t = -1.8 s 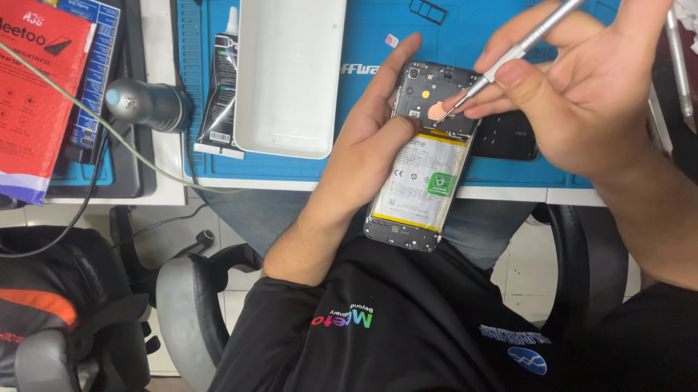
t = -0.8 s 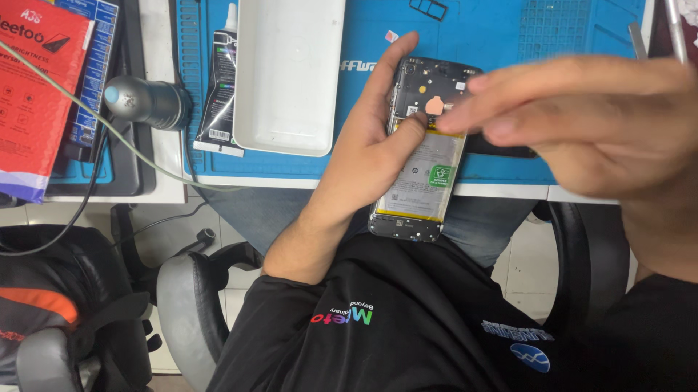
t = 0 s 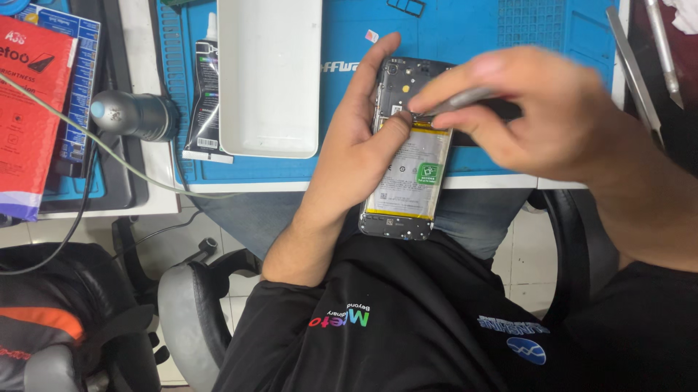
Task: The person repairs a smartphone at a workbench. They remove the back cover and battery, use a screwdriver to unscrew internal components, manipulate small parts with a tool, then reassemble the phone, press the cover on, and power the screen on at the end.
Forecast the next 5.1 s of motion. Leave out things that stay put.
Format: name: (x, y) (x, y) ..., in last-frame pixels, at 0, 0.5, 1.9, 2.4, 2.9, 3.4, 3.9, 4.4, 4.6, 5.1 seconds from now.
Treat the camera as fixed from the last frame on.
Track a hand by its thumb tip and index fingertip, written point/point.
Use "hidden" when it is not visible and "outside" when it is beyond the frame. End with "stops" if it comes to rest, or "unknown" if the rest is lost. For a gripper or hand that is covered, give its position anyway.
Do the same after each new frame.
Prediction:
opened smartphone with exposed battery: (408, 149) (407, 143) (412, 155) (413, 157) (412, 158) (411, 156) (408, 157) (410, 135) (406, 117) (411, 116)
silver precision screwdriver with red cap: (471, 97) (542, 59) (552, 59) (546, 65) (534, 76) (475, 129) (514, 84) (548, 44) (522, 60) (567, 25)
left hand: (408, 116)/(397, 39) (400, 113)/(394, 43) (435, 127)/(409, 62) (434, 131)/(411, 70) (434, 126)/(412, 65) (432, 123)/(406, 66) (423, 124)/(399, 62) (403, 104)/(378, 33) (385, 105)/(361, 21) (391, 110)/(374, 31)
right hand: (447, 118)/(448, 100) (523, 74)/outside (508, 80)/(591, 0) (504, 94)/(491, 84) (499, 98)/(510, 65) (492, 148)/(475, 125) (457, 104)/(433, 107) (535, 38)/(554, 11) (505, 66)/(552, 3) (567, 22)/outside

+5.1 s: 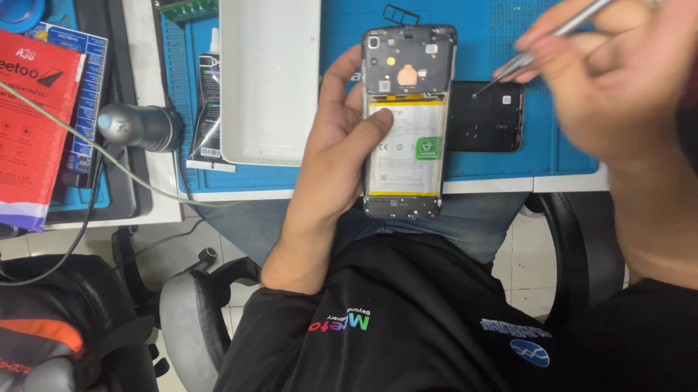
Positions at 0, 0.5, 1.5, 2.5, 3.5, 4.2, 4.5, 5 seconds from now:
opened smartphone with exposed battery: (407, 124) (432, 137) (430, 146) (357, 120) (427, 146) (424, 147) (423, 149) (419, 158)
silver precision screwdriver with red cap: (554, 36) (502, 18) (451, 83) (513, 64) outside outside (494, 2) (453, 60)
left hand: (387, 119)/(369, 43) (406, 126)/(411, 55) (416, 135)/(414, 64) (342, 130)/(290, 47) (407, 130)/(402, 59) (403, 130)/(397, 60) (403, 130)/(398, 61) (411, 131)/(406, 69)
right hand: (554, 33)/outside (491, 19)/outside (458, 93)/(453, 54) (500, 73)/(545, 5) outside outside outside (439, 88)/(456, 27)

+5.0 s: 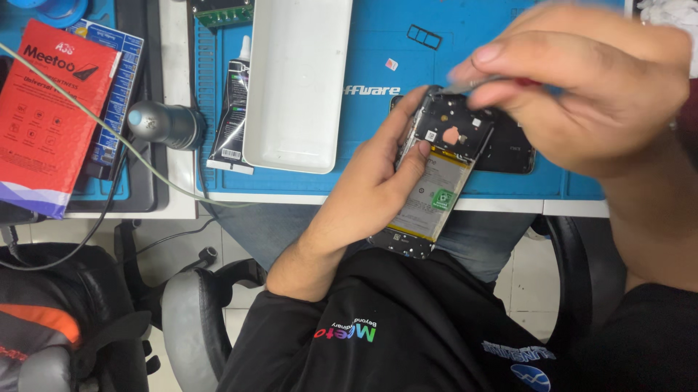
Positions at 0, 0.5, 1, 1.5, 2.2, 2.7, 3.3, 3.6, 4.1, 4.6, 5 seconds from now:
opened smartphone with exposed battery: (434, 173) (435, 174) (432, 169) (393, 147) (417, 164) (419, 171) (418, 173) (416, 194) (411, 200) stops
silver precision screwdriver with red cap: (480, 83) (492, 60) (485, 54) (528, 102) (556, 48) (553, 52) (571, 61) (563, 89) (564, 123) (526, 149) (485, 118)
left hand: (429, 147)/(427, 87) (431, 147)/(432, 91) (420, 141)/(418, 82) (383, 128)/(344, 58) (417, 130)/(389, 74) (421, 138)/(394, 85) (419, 140)/(395, 85) (431, 135)/(398, 110) (441, 147)/(396, 125) (426, 151)/(402, 115) (421, 145)/(398, 109)
right hand: (464, 108)/(486, 52) (474, 82)/(490, 32) (511, 59)/(500, 59) (513, 104)/(551, 49) (560, 53)/(551, 55) (536, 55)/(530, 64) (514, 69)/(517, 75) (495, 107)/(502, 103) (498, 131)/(503, 118) (491, 155)/(488, 143) (507, 117)/(504, 110)

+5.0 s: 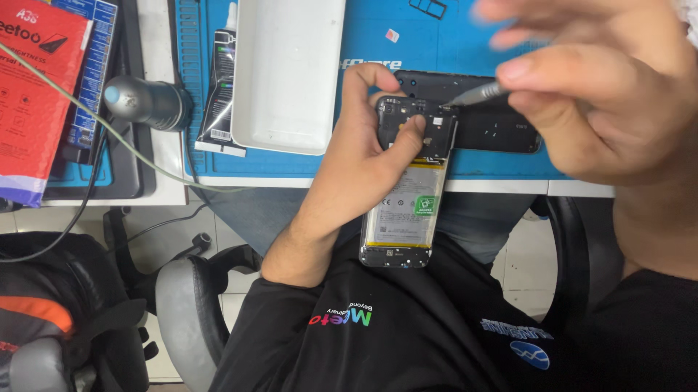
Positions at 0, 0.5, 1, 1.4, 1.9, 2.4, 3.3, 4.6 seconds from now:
opened smartphone with exposed battery: (408, 183) (403, 182) (402, 180) (402, 180) (406, 178) (403, 182) (410, 178) (416, 145)
silver precision screwdriver with red cap: (491, 91) (501, 71) (494, 31) (499, 26) (539, 24) (538, 37) (480, 111) (546, 81)
left hand: (420, 123)/(397, 85) (416, 121)/(391, 83) (413, 120)/(392, 83) (412, 121)/(390, 84) (415, 118)/(395, 86) (415, 119)/(397, 83) (420, 118)/(405, 86) (398, 93)/(402, 56)
right hand: (514, 90)/(512, 82) (487, 78)/(499, 59) (479, 52)/(504, 15) (482, 50)/(485, 44) (552, 11)/(530, 28) (547, 32)/outside (510, 131)/(521, 128) (522, 97)/(593, 26)

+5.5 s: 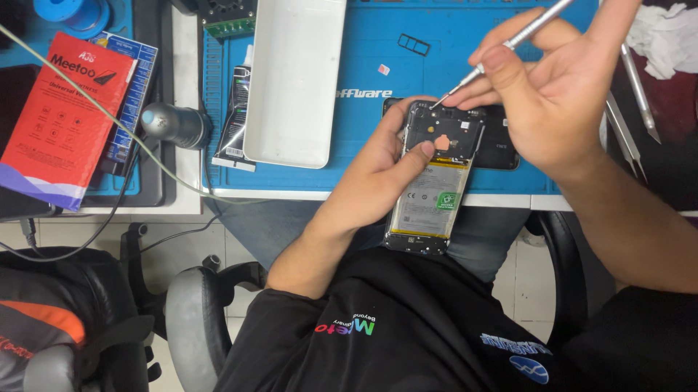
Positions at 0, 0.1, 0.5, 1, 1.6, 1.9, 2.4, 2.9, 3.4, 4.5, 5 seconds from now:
opened smartphone with exposed battery: (433, 179) (433, 179) (431, 181) (425, 184) (421, 187) (421, 185) (402, 165) (408, 155) (419, 163) stops
silver precision screwdriver with red cap: (507, 48) (516, 46) (518, 47) (483, 104) (487, 83) (481, 87) (561, 100) (561, 105) (557, 78) (554, 88) (519, 91)
left hand: (434, 145)/(438, 102) (433, 146)/(439, 103) (431, 148)/(437, 103) (427, 147)/(432, 106) (427, 144)/(436, 106) (431, 143)/(438, 104) (394, 129)/(379, 80) (398, 120)/(381, 67) (436, 137)/(441, 121) (438, 150)/(421, 78) (426, 158)/(410, 80)
right hand: (500, 45)/outside (508, 42)/outside (513, 46)/outside (458, 115)/(510, 84) (494, 84)/(505, 48) (477, 96)/(491, 53) (541, 107)/(601, 51) (543, 112)/(608, 58) (536, 82)/(607, 28) (513, 95)/(592, 45) (487, 107)/(553, 49)

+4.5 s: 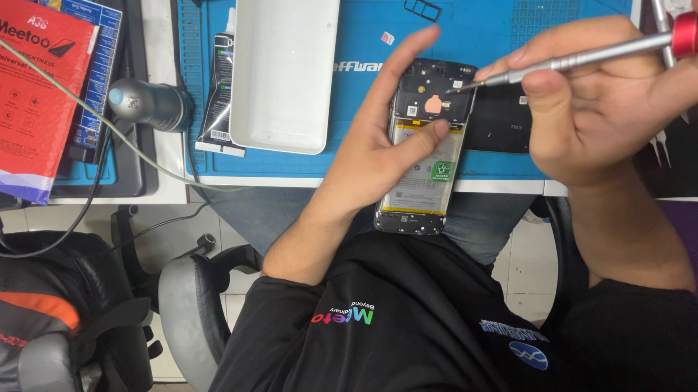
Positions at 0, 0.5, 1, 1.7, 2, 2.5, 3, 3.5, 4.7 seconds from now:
opened smartphone with exposed battery: (424, 148) (423, 148) (424, 153) (410, 146) (406, 143) (427, 148) (438, 159) (436, 160) (433, 161)
silver precision screwdriver with red cap: (578, 60) (542, 63) (510, 78) (601, 67) (552, 104) (540, 50) (507, 42) (508, 41) (442, 96)
left hand: (444, 129)/(427, 47) (429, 137)/(413, 49) (434, 144)/(423, 55) (419, 129)/(392, 44) (401, 131)/(388, 45) (429, 132)/(425, 58) (433, 133)/(444, 64) (432, 132)/(443, 64) (433, 131)/(439, 69)
right hand: (529, 67)/(631, 8) (501, 81)/(589, 12) (491, 92)/(545, 41) (545, 88)/(616, 16) (540, 106)/(589, 58) (563, 30)/outside (521, 22)/outside (522, 22)/outside (458, 106)/(457, 69)

